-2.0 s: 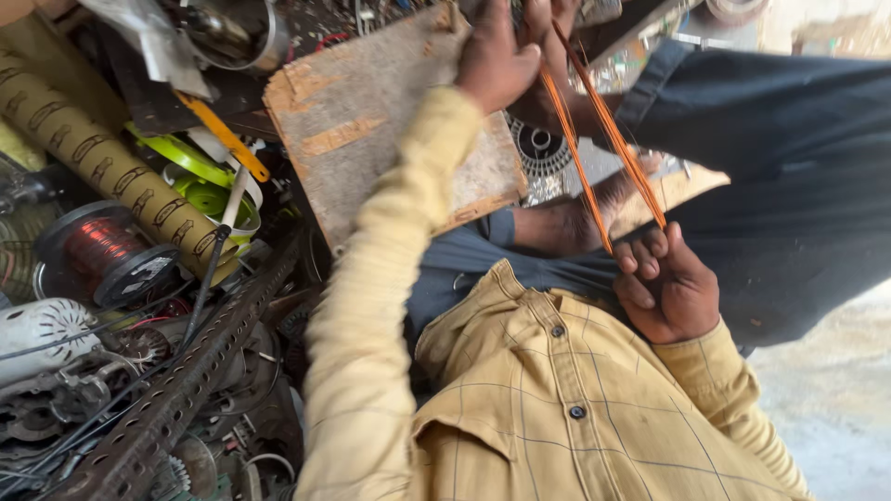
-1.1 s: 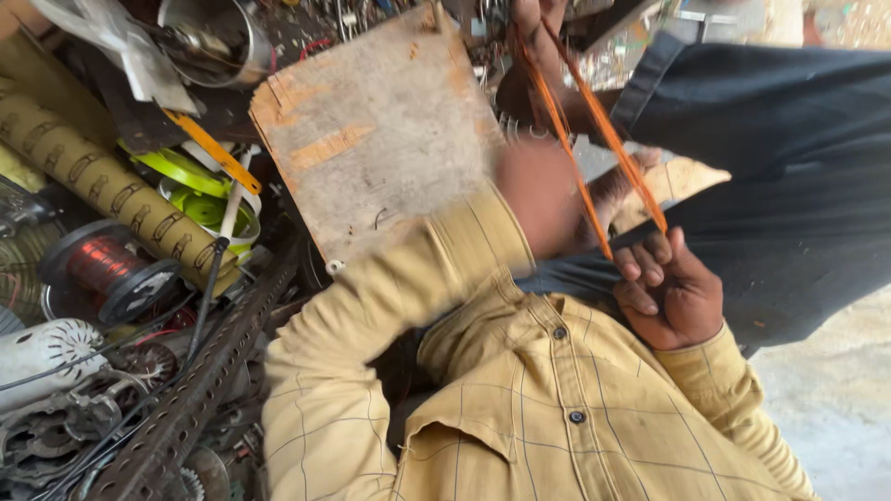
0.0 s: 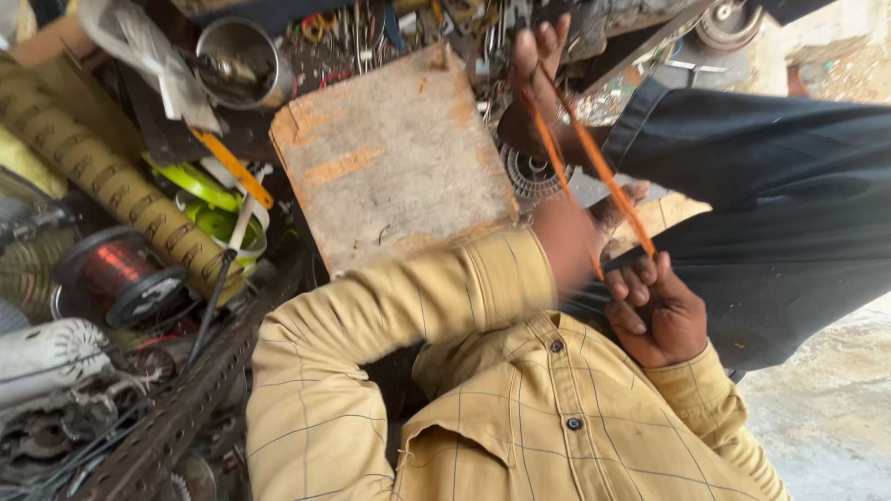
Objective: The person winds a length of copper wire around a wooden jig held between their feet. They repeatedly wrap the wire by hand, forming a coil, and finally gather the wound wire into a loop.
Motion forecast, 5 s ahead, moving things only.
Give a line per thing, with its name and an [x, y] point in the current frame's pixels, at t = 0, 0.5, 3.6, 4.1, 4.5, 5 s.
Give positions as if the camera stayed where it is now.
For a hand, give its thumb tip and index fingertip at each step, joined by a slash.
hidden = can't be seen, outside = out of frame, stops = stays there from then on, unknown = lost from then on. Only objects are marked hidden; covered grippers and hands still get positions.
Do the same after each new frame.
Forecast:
copper wire coil: [588, 174] [591, 171] [606, 192] [584, 177] [589, 190] [582, 176]
left hand: [569, 222]/[566, 214] [577, 1]/outside unknown
right hand: [671, 257]/[654, 282] [668, 255]/[648, 285] [665, 263]/[645, 290] [670, 261]/[648, 286] [659, 264]/[636, 288] [666, 258]/[647, 283]

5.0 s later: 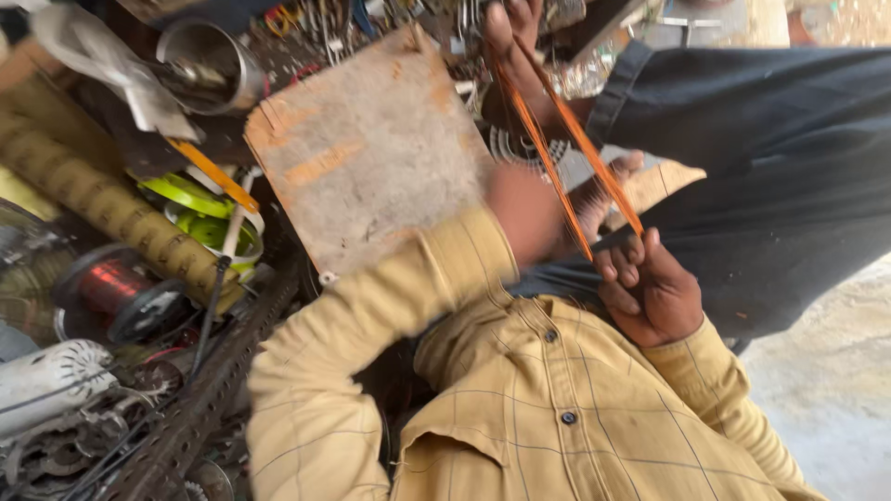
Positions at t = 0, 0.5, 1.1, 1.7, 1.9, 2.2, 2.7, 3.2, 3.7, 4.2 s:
left hand: [542, 203]/[536, 198] outside [659, 270]/[669, 266] [522, 113]/[513, 113] [617, 315]/[607, 301] [662, 315]/[672, 314] outside [490, 22]/[484, 30] [647, 321]/[646, 303] [494, 18]/[487, 9]
right hand: [661, 230]/[642, 258] [658, 237]/[635, 262] [651, 242]/[624, 246] [657, 235]/[641, 259] [653, 233]/[634, 248] [658, 231]/[638, 253] [654, 230]/[644, 262] stops

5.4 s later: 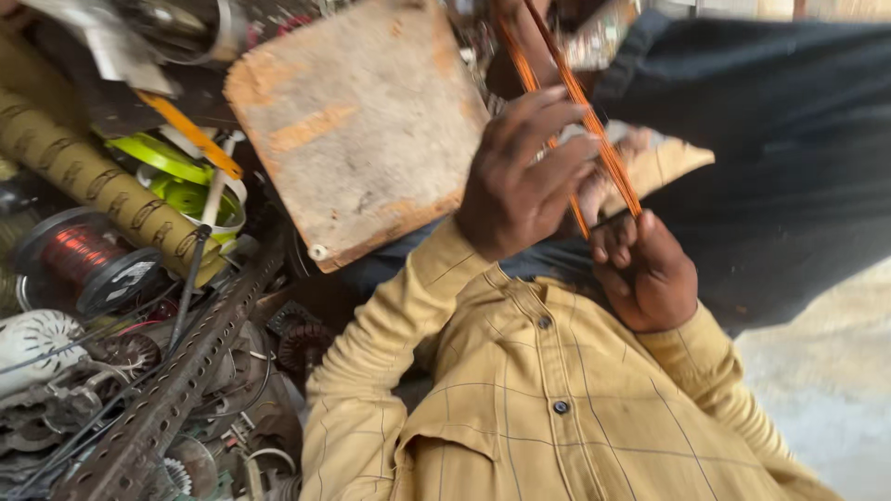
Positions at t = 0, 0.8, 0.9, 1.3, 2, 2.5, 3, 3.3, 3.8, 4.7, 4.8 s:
copper wire coil: [578, 111] [563, 136] [550, 136] [526, 126] [543, 136] [535, 139] [535, 136] [537, 132] [536, 134] [552, 118] [552, 112]
left hand: [585, 165]/[598, 132] [597, 289]/[576, 267] [584, 282]/[570, 262] [556, 284]/[548, 273] [556, 278]/[549, 252] [560, 278]/[546, 256] [562, 271]/[555, 252] [559, 280]/[561, 261] [550, 316]/[546, 305] outside outside
right hand: [652, 215]/[632, 242] [624, 215]/[600, 235] [615, 216]/[592, 238] [603, 218]/[576, 240] [602, 212]/[573, 237] [603, 211]/[573, 234] [600, 210]/[571, 232] [601, 210]/[571, 234] [605, 210]/[584, 232] [638, 217]/[621, 244] [639, 215]/[622, 242]

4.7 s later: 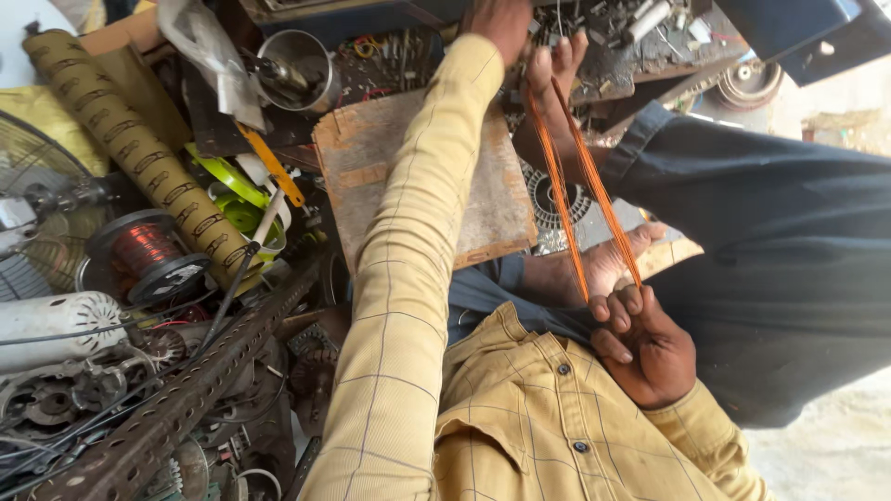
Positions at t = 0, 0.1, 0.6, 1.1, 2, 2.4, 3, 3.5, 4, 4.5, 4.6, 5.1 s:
left hand: [529, 33]/[525, 25] [509, 67]/[511, 56] [526, 192]/[515, 192] [675, 249]/[674, 227] [703, 117]/[692, 107] [534, 108]/[531, 59] outside [648, 345]/[642, 336] [534, 57]/[522, 51] [652, 182]/[646, 167] [652, 132]/[643, 119] [575, 247]/[565, 227]
right hand: [655, 288]/[638, 310] [656, 287]/[639, 309] [655, 286]/[639, 304] [632, 295]/[612, 288] [650, 286]/[626, 304] [655, 284]/[632, 302] [656, 282]/[636, 306] [644, 291]/[623, 296] [656, 280]/[633, 304] [647, 288]/[619, 305] [647, 288]/[620, 306] [653, 280]/[629, 301]

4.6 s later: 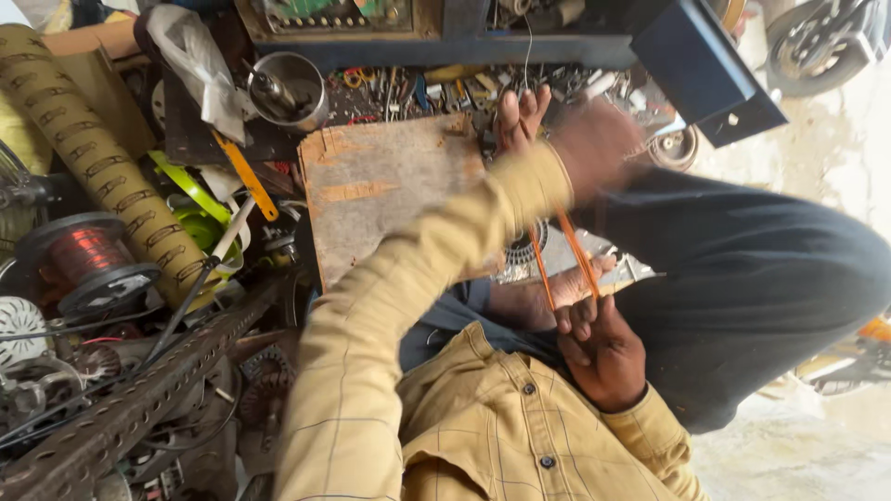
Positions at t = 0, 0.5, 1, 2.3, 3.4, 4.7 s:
left hand: [614, 164]/[606, 153] [546, 266]/[537, 248] [529, 73]/[524, 68] [630, 275]/[603, 305] [615, 138]/[601, 134] [525, 87]/[515, 76]

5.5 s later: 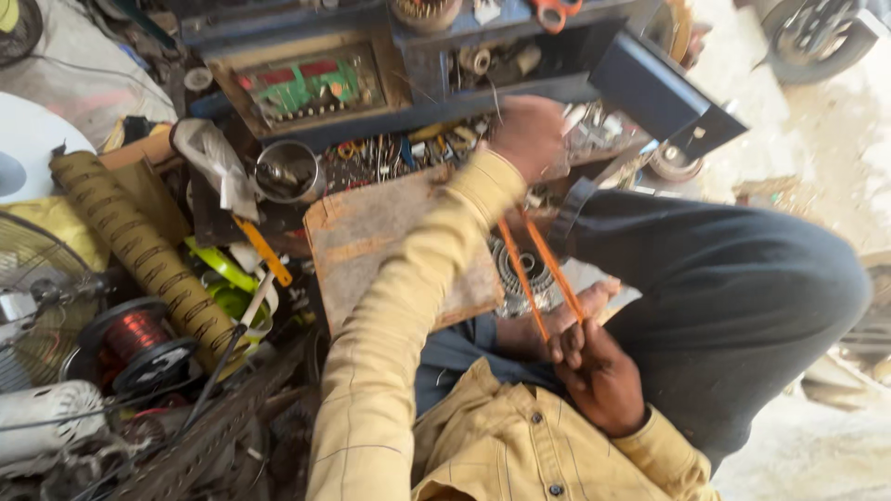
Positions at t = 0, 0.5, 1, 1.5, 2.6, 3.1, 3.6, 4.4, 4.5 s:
copper wire coil: [535, 262] [533, 254] [531, 253] [527, 255] [528, 251] [523, 240] [527, 252] stops
left hand: [569, 130]/[563, 128] [542, 367]/[534, 362] [498, 134]/[486, 128] [463, 156]/[461, 156] [461, 150]/[461, 151] [580, 326]/[577, 312] [464, 184]/[463, 181] [487, 132]/[474, 131] [486, 137]/[475, 135]

